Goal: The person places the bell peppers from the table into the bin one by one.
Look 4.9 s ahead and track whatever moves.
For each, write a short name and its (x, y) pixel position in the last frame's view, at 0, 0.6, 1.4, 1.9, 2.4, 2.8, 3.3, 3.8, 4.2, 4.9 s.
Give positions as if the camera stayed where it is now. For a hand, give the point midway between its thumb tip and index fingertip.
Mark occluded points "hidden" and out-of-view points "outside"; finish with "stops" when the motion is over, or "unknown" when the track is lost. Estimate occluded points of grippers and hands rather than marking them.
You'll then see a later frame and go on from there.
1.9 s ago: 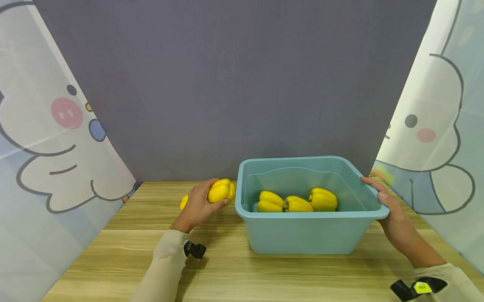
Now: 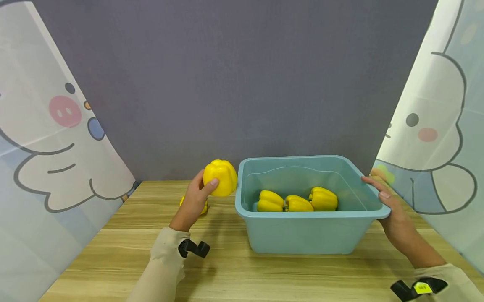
yellow bell pepper: (220, 178) (223, 176) (233, 179) (238, 178) (245, 174) (250, 170) (256, 163) (262, 155) (266, 158) (277, 161)
left hand: (216, 177) (220, 179) (230, 178) (237, 178) (244, 176) (250, 170) (254, 164) (259, 156) (264, 159) (276, 163)

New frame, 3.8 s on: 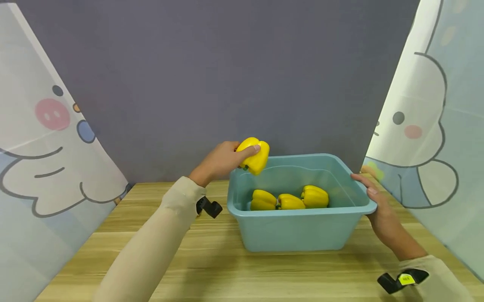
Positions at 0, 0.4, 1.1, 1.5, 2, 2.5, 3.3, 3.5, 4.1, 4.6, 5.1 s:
yellow bell pepper: (253, 155) (258, 157) (269, 161) (273, 166) (278, 171) (286, 173) (296, 182) (298, 187) (298, 203) hidden hidden
left hand: (251, 156) (256, 158) (268, 162) (274, 169) (279, 169) (287, 170) (301, 180) (304, 185) (307, 187) (297, 174) (271, 170)

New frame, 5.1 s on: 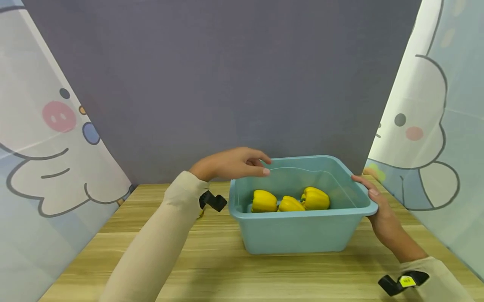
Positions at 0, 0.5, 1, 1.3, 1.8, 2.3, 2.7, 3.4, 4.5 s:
left hand: (271, 171) (252, 179) (241, 185) (232, 188) (220, 190) (206, 188) (198, 190) (189, 189) (186, 203)

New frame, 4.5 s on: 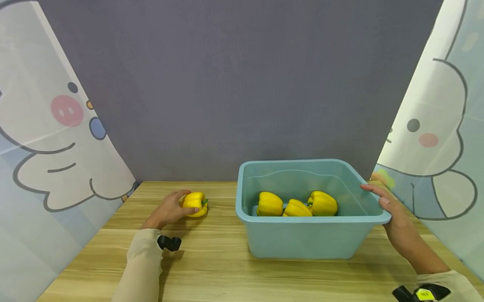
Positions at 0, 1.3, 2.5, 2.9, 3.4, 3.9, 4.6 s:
yellow bell pepper: (195, 205) (197, 204) (208, 199) (212, 202) (214, 196) (218, 190) (219, 186)
left hand: (191, 203) (195, 205) (206, 199) (208, 201) (209, 195) (214, 190) (214, 186)

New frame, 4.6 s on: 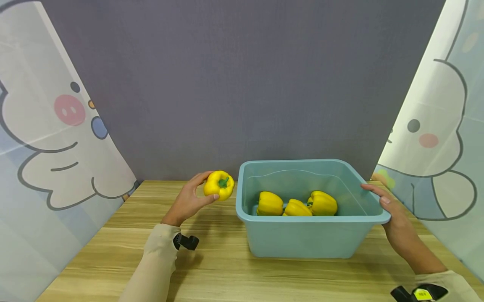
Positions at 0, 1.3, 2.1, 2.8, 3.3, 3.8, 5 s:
yellow bell pepper: (219, 185) (223, 179) (237, 177) (255, 186) (261, 191) (262, 191) (273, 184)
left hand: (214, 185) (218, 178) (232, 175) (255, 183) (264, 191) (265, 193) (275, 186)

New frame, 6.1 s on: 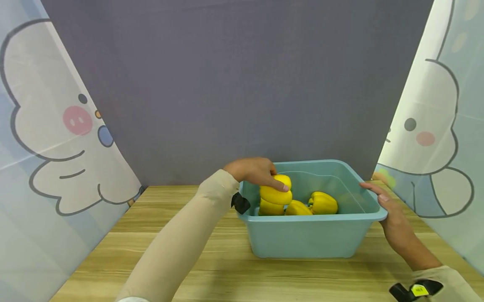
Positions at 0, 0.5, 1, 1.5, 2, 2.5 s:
yellow bell pepper: (276, 190) (280, 199) (278, 206) stops
left hand: (281, 190) (285, 182) (274, 181) (260, 181) (243, 183) (224, 192)

